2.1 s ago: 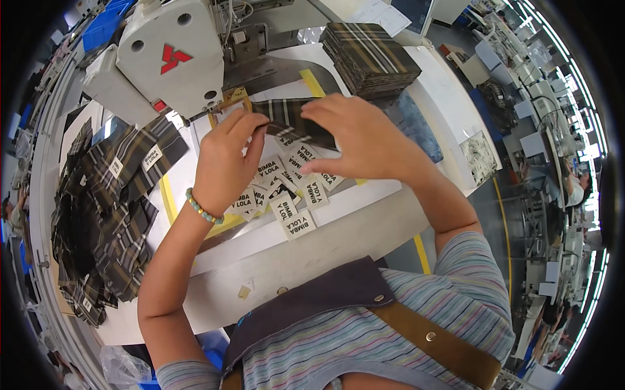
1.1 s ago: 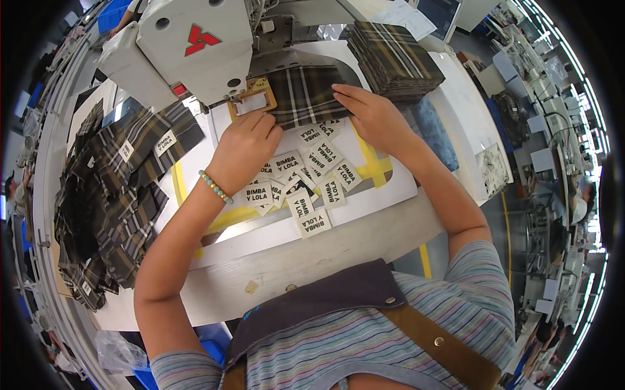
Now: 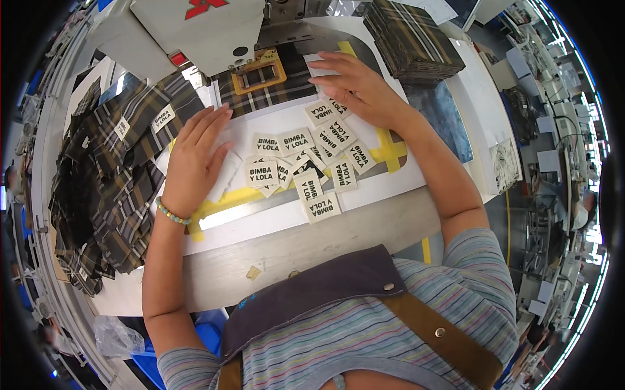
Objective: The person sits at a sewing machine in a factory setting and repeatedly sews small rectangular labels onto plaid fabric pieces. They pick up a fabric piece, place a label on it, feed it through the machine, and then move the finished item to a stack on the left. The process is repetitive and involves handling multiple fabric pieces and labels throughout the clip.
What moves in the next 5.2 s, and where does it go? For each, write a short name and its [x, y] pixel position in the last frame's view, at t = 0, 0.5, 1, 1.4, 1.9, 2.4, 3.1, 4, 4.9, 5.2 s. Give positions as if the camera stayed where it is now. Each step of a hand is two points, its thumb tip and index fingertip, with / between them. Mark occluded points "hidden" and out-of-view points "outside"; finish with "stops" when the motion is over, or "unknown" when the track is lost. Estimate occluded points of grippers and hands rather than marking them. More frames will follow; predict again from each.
plaid fabric piece: [264, 81] [260, 82] [261, 84] [262, 86] [265, 87] [265, 87] [265, 87] [263, 87] [258, 91] [258, 93]
BIMBA Y LOLA label: hidden hidden hidden hidden [347, 94] [344, 104] [331, 96] [269, 74] [262, 81] [258, 83]
left hand: [227, 144]/[230, 115] [227, 143]/[228, 119] [228, 146]/[227, 119] [226, 147]/[227, 121] [220, 141]/[220, 119] [330, 181]/[320, 118] [290, 126]/[278, 85] [241, 108]/[238, 97] [256, 118]/[252, 87] [250, 115]/[250, 91]

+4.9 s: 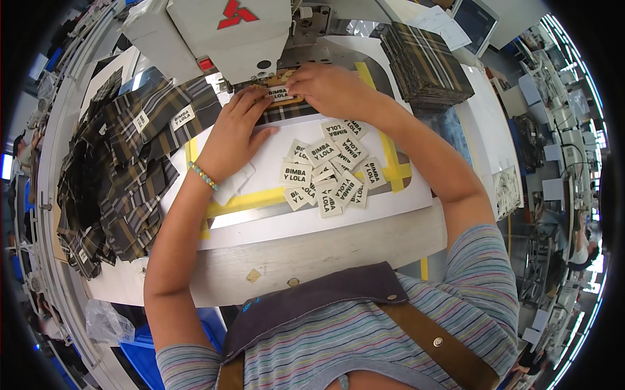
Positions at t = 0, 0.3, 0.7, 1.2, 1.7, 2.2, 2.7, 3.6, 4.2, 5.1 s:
plaid fabric piece: [275, 102] [275, 105] [274, 103] [275, 103] [273, 103] [275, 92] [279, 89] [260, 100] [258, 90] [253, 94]
BIMBA Y LOLA label: [280, 94] [276, 95] [276, 94] [277, 94] [275, 94] [278, 84] [279, 83] [260, 96] [228, 100] [181, 109]
left hand: [271, 129]/[271, 99] [266, 125]/[268, 101] [246, 125]/[248, 100] [248, 132]/[249, 108] [249, 132]/[249, 108] [241, 126]/[241, 100] [239, 128]/[242, 102] [250, 127]/[258, 102] [251, 118]/[255, 93] [229, 118]/[223, 97]
right hand: [304, 96]/[293, 93] [293, 98]/[277, 95] [291, 99]/[271, 100] [292, 99]/[271, 100] [292, 98]/[273, 98] [302, 87]/[280, 85] [352, 73]/[338, 66] [349, 81]/[334, 75] [347, 78]/[334, 72] [308, 111]/[303, 94]

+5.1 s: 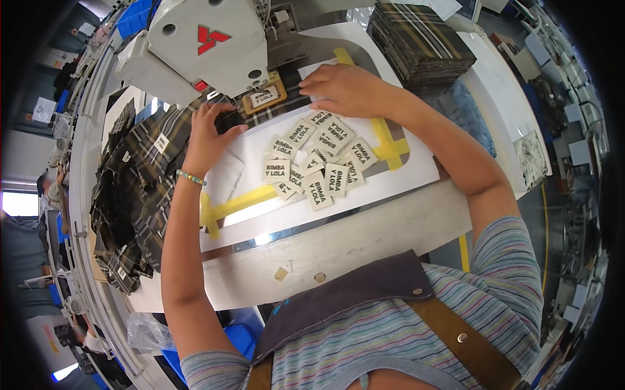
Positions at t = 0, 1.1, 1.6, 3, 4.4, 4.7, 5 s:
plaid fabric piece: [262, 101] [194, 126] [182, 124] [196, 124] stops
plaid fabric piece: [182, 135] [167, 179] [151, 169] stops
white backing sheet: hidden [241, 179] [242, 178] [281, 122] [285, 97] stops
left hand: [242, 128]/[233, 109] [165, 161]/[158, 161] [216, 136]/[209, 113] [280, 186]/[268, 157] [253, 177]/[269, 150] [287, 162]/[286, 128] [292, 159]/[288, 125]
right hand: [315, 108]/[308, 93] [330, 111]/[325, 101] [271, 175]/[266, 171] [289, 125]/[301, 124] [320, 111]/[321, 110] [312, 116]/[309, 113] [317, 120]/[312, 118]

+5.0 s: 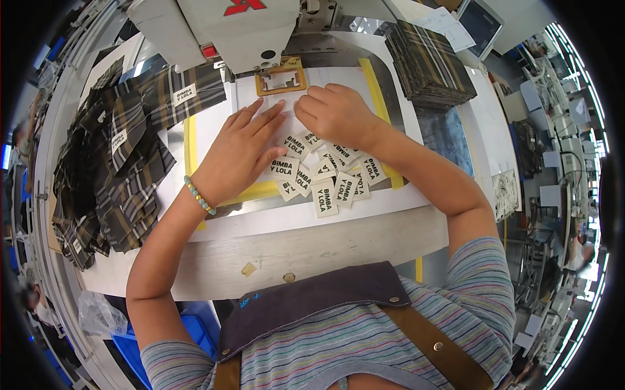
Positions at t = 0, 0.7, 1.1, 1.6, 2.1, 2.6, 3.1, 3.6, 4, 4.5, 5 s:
plaid fabric piece: hidden hidden hidden hidden hidden hidden [441, 52] [432, 51] [431, 49] [389, 56] [368, 82]
left hand: [277, 151]/[281, 115] [275, 140]/[261, 105] [270, 140]/[257, 101] [272, 137]/[265, 100] [282, 134]/[269, 93] [292, 130]/[275, 85] [261, 166]/[262, 124] [241, 169]/[244, 139] [267, 163]/[281, 132] [335, 109]/[354, 80] [317, 117]/[326, 108]
right hand: [310, 117]/[307, 113] [302, 120]/[303, 120] [297, 111]/[299, 111] [301, 124]/[300, 95] [302, 120]/[301, 91] [300, 121]/[302, 93] [407, 83]/[405, 64] [443, 82]/[441, 78] [447, 67]/[447, 66] [361, 92]/[360, 86] [392, 116]/[387, 105]

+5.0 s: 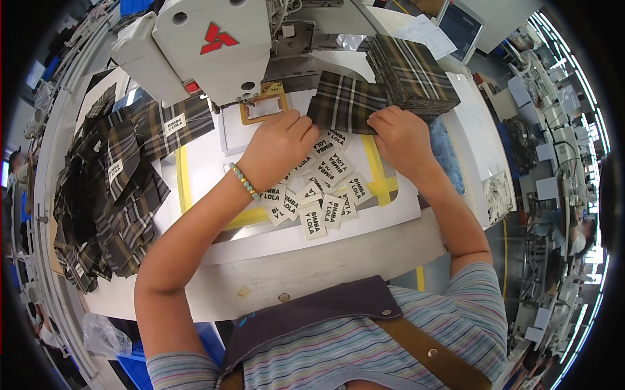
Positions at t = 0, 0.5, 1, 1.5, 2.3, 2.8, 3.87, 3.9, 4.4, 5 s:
plaid fabric piece: [348, 103] [308, 102] [268, 116] [265, 119] [264, 118] [264, 117] [264, 121] stops
BIMBA Y LOLA label: [300, 161] [300, 161] [300, 161] [300, 161] [300, 161] [300, 161] [300, 161] [300, 161] [292, 149] [290, 167]
left hand: [301, 141]/[309, 132] [275, 150]/[280, 140] [224, 161]/[229, 144] [229, 173]/[230, 145] [234, 177]/[233, 147] [235, 179]/[234, 142] [231, 171]/[230, 143] [230, 170]/[230, 142] [264, 168]/[261, 159] [276, 167]/[281, 168]
right hand: [375, 133]/[370, 123] [346, 119]/[337, 109] [328, 118]/[308, 102] [319, 140]/[307, 120] [322, 146]/[310, 127] [316, 154]/[306, 124] [319, 146]/[308, 130] [316, 148]/[306, 134] [301, 143]/[303, 136] [298, 160]/[296, 153]

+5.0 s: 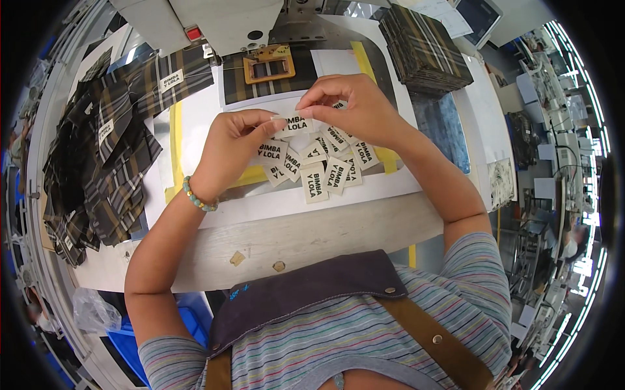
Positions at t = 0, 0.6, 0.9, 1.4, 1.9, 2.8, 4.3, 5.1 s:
plaid fabric piece: [270, 75] [270, 74] [270, 75] [271, 74] [266, 78] [264, 74] [275, 68] [253, 73]
BIMBA Y LOLA label: [295, 124] [273, 67] [273, 69] [273, 68] [265, 69] [265, 69] [271, 63] [252, 70]
left hand: [280, 124]/[285, 126] [248, 97]/[251, 81] [252, 102]/[256, 80] [257, 103]/[259, 76] [255, 101]/[259, 74] [240, 102]/[242, 77] [221, 101]/[230, 79] [236, 95]/[250, 75]
right hand: [305, 118]/[302, 110] [282, 59]/[283, 57] [279, 59]/[281, 57] [289, 61]/[283, 57] [287, 79]/[269, 76] [286, 81]/[264, 77] [357, 58]/[344, 49] [352, 59]/[338, 50]

